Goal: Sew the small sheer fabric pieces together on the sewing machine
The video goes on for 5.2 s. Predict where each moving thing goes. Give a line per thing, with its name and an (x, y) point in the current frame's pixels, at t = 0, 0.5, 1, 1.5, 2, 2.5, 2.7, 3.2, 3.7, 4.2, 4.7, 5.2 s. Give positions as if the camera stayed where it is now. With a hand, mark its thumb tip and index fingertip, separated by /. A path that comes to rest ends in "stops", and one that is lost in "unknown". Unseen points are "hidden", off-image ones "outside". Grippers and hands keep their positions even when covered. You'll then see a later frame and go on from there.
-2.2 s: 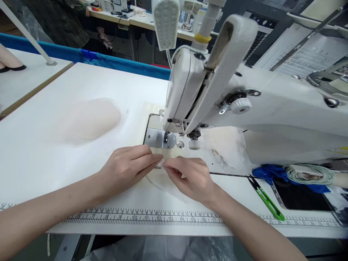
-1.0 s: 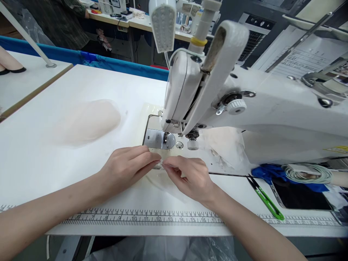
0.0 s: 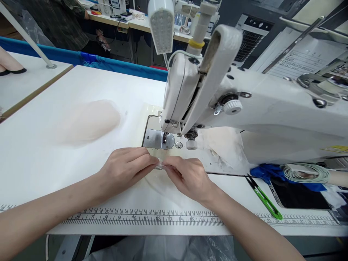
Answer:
sheer pale pink fabric piece: (162, 175) (167, 214) (163, 164) (165, 157) (166, 155) (166, 153) (165, 153) (166, 154) (170, 153) (168, 149) stops
left hand: (155, 160)/(155, 163) (163, 191)/(159, 197) (158, 158)/(163, 154) (158, 156)/(167, 150) (158, 156)/(165, 149) (159, 156)/(166, 149) (159, 155)/(165, 148) (160, 155)/(165, 149) (166, 147)/(165, 150) (164, 146)/(162, 154) (159, 161)/(168, 152) (160, 161)/(168, 151)
right hand: (169, 164)/(165, 166) (168, 190)/(173, 197) (168, 150)/(166, 152) (168, 155)/(169, 145) (169, 151)/(169, 141) (170, 151)/(170, 144) (170, 150)/(170, 144) (169, 158)/(172, 152) (174, 151)/(174, 150) (173, 149)/(172, 148) (177, 156)/(172, 160) (177, 155)/(172, 159)

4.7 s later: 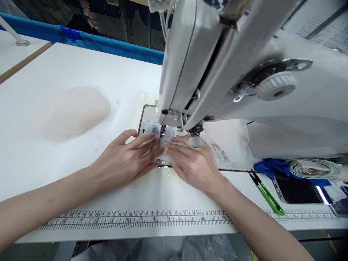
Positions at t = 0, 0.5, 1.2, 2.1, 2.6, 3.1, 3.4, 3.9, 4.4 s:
sheer pale pink fabric piece: (163, 147) (164, 146) (163, 142) (163, 138) stops
left hand: (156, 158)/(166, 147) (157, 158)/(166, 146) (156, 154)/(163, 144) (155, 152)/(164, 142) (157, 154)/(163, 141) (152, 148)/(156, 141) (150, 146)/(146, 141) (156, 151)/(163, 141) (160, 160)/(163, 143)
right hand: (176, 152)/(170, 156) (176, 151)/(170, 154) (178, 148)/(167, 143) (178, 145)/(167, 143) (178, 144)/(167, 140) (170, 147)/(173, 145) (191, 143)/(177, 147) (179, 152)/(163, 152) (179, 147)/(165, 142)

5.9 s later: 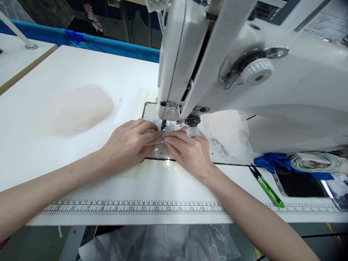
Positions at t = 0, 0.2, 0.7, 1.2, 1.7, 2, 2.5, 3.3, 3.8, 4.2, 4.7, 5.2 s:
sheer pale pink fabric piece: (160, 135) (160, 134) (159, 133) (159, 132) (158, 130) (158, 129) (157, 126) (151, 124) (93, 160) (77, 117) (60, 97) (84, 105)
left hand: (154, 140)/(162, 134) (156, 145)/(163, 141) (154, 150)/(163, 142) (156, 149)/(164, 140) (157, 153)/(162, 143) (156, 152)/(163, 141) (158, 147)/(162, 133) (137, 127)/(139, 132) (77, 146)/(90, 146) (37, 81)/(45, 88) outside (54, 73)/(62, 83)
right hand: (170, 138)/(167, 142) (168, 143)/(165, 144) (167, 147)/(164, 144) (168, 145)/(164, 142) (168, 146)/(165, 143) (168, 144)/(166, 141) (167, 140)/(166, 138) (168, 148)/(154, 134) (96, 150)/(103, 160) (67, 97)/(72, 105) (58, 85)/(61, 91) (79, 88)/(91, 94)

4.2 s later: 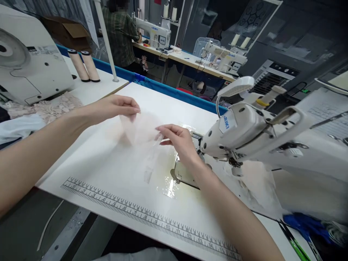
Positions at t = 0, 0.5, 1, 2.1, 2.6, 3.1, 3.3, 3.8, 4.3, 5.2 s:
sheer pale pink fabric piece: (141, 134) (142, 121) (143, 126) (141, 131) (136, 128) stops
sheer pale pink fabric piece: hidden hidden hidden hidden hidden hidden hidden hidden (265, 184) (255, 178)
left hand: (141, 113)/(138, 115) (126, 98)/(124, 103) (143, 107)/(140, 110) (137, 144)/(140, 119) (113, 156)/(102, 130) (119, 234)/(128, 195) (52, 221)/(62, 209) (84, 187)/(72, 159) unknown
right hand: (159, 127)/(156, 131) (157, 119)/(154, 122) (157, 120)/(158, 122) (146, 120)/(144, 112) (157, 145)/(155, 128) (188, 223)/(180, 190) (199, 239)/(186, 215) unknown

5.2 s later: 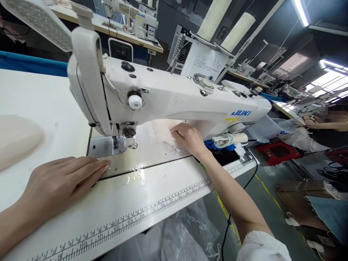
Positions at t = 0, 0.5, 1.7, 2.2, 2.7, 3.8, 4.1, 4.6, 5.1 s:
sheer pale pink fabric piece: (167, 135) (118, 204) (70, 212) (97, 195) (107, 184) (103, 183) (97, 184) (95, 192) (96, 200)
left hand: (100, 169)/(104, 166) (111, 207)/(101, 195) (96, 192)/(105, 179) (111, 176)/(97, 187) (105, 168)/(112, 169) (105, 169)/(103, 175) (104, 171)/(100, 174) (106, 180)/(111, 175) (108, 181)/(107, 189)
right hand: (177, 131)/(171, 131) (101, 185)/(127, 184) (98, 178)/(108, 185) (112, 174)/(110, 176) (117, 168)/(114, 172) (113, 172)/(111, 170) (114, 171)/(109, 174) (113, 191)/(116, 196) (112, 181)/(110, 185)

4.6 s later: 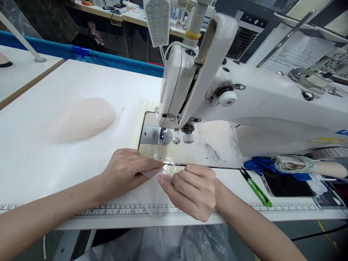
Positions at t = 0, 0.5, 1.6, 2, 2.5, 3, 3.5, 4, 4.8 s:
sheer pale pink fabric piece: (158, 178) (154, 182) (162, 159) (164, 155) (164, 151) (164, 149) (162, 154) (164, 154) (161, 156)
left hand: (159, 167)/(163, 164) (156, 168)/(154, 175) (158, 155)/(165, 145) (157, 152)/(165, 143) (158, 152)/(165, 143) (158, 150)/(166, 141) (143, 163)/(150, 166) (150, 152)/(155, 157) (157, 158)/(156, 162)
right hand: (162, 180)/(164, 185) (163, 171)/(160, 172) (167, 149)/(167, 144) (167, 146)/(169, 145) (167, 145)/(169, 143) (168, 142)/(170, 140) (173, 162)/(173, 167) (177, 155)/(168, 158) (170, 157)/(168, 161)

